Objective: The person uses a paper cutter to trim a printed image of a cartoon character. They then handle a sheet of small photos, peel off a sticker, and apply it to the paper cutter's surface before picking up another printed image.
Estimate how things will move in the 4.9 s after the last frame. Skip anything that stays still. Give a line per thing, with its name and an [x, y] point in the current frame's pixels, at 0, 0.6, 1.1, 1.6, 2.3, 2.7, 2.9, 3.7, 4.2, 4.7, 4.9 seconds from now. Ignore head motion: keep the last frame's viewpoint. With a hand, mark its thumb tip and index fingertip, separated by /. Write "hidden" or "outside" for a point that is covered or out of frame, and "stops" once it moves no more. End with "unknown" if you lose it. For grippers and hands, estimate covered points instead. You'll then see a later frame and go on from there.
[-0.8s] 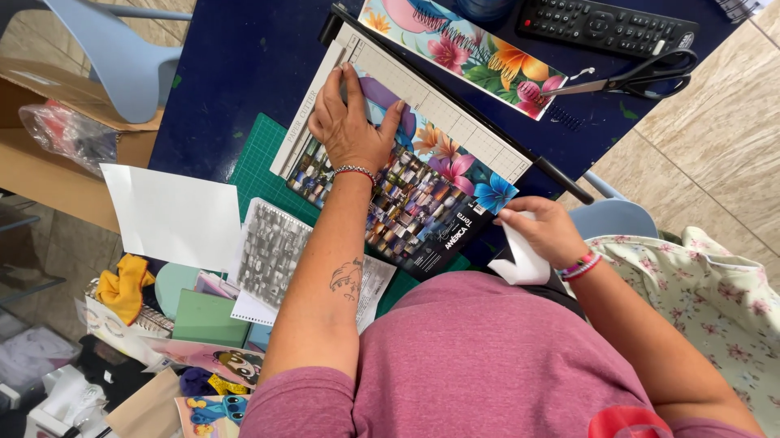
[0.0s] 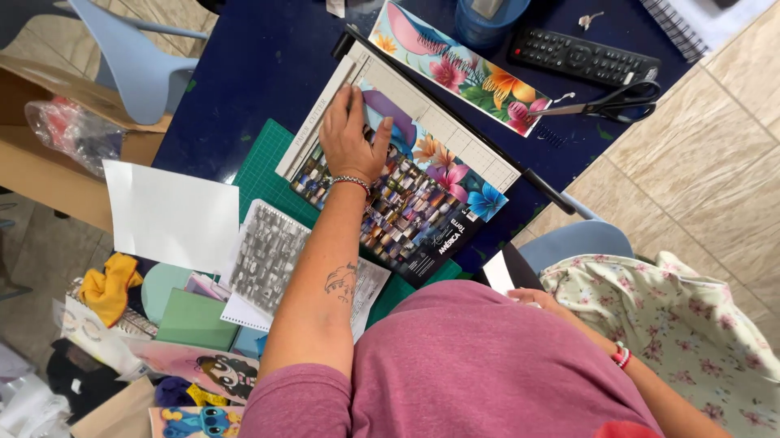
white backing paper strip: [500, 274] [479, 269] [555, 265] [601, 150] [563, 101] [546, 81] stops
Stitch print with tropical flowers: hidden [301, 365] [301, 365] [301, 365] [301, 365] [301, 365] [301, 365] [301, 365] [301, 365] [315, 346] [317, 349]
photo collage notebook cover: [400, 195] [400, 195] [400, 195] [400, 195] [400, 195] [386, 185] [386, 190] [390, 189] [388, 207] stops
left hand: [385, 118]/[359, 88] [317, 329]/[311, 303] [345, 402]/[346, 370] [368, 361]/[367, 332] [475, 236]/[456, 175] [476, 237]/[450, 173] [476, 233]/[449, 171] [444, 222]/[417, 196] [322, 388]/[320, 383] [328, 399]/[331, 397] [335, 394]/[342, 395]
right hand: [522, 309]/[512, 305] [501, 315]/[506, 303] [564, 284]/[555, 264] [578, 167]/[581, 152] [495, 121]/[480, 70] [397, 131]/[395, 139] [386, 119]/[393, 132] [384, 47]/[386, 47] [394, 166]/[393, 162] [410, 275]/[408, 266] [430, 267]/[430, 254]

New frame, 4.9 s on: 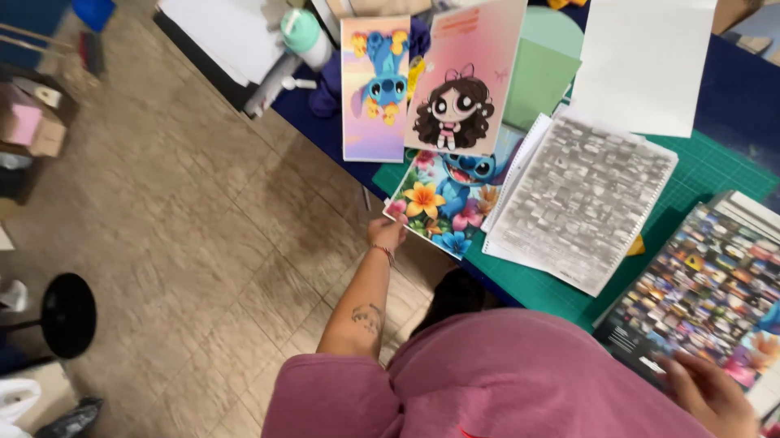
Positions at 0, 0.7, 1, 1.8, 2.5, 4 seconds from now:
Stitch print with tropical flowers: [448, 192] [452, 189] [435, 195] [471, 171] [667, 187] [757, 318]
left hand: [406, 214]/[404, 220] [412, 207]/[411, 201] [386, 217]/[383, 210] [391, 210]/[393, 194] [533, 215]/[528, 164] outside
right hand: [673, 362]/[673, 356] [680, 363]/[676, 355] [727, 397]/[708, 376] [679, 309]/[668, 289] outside outside

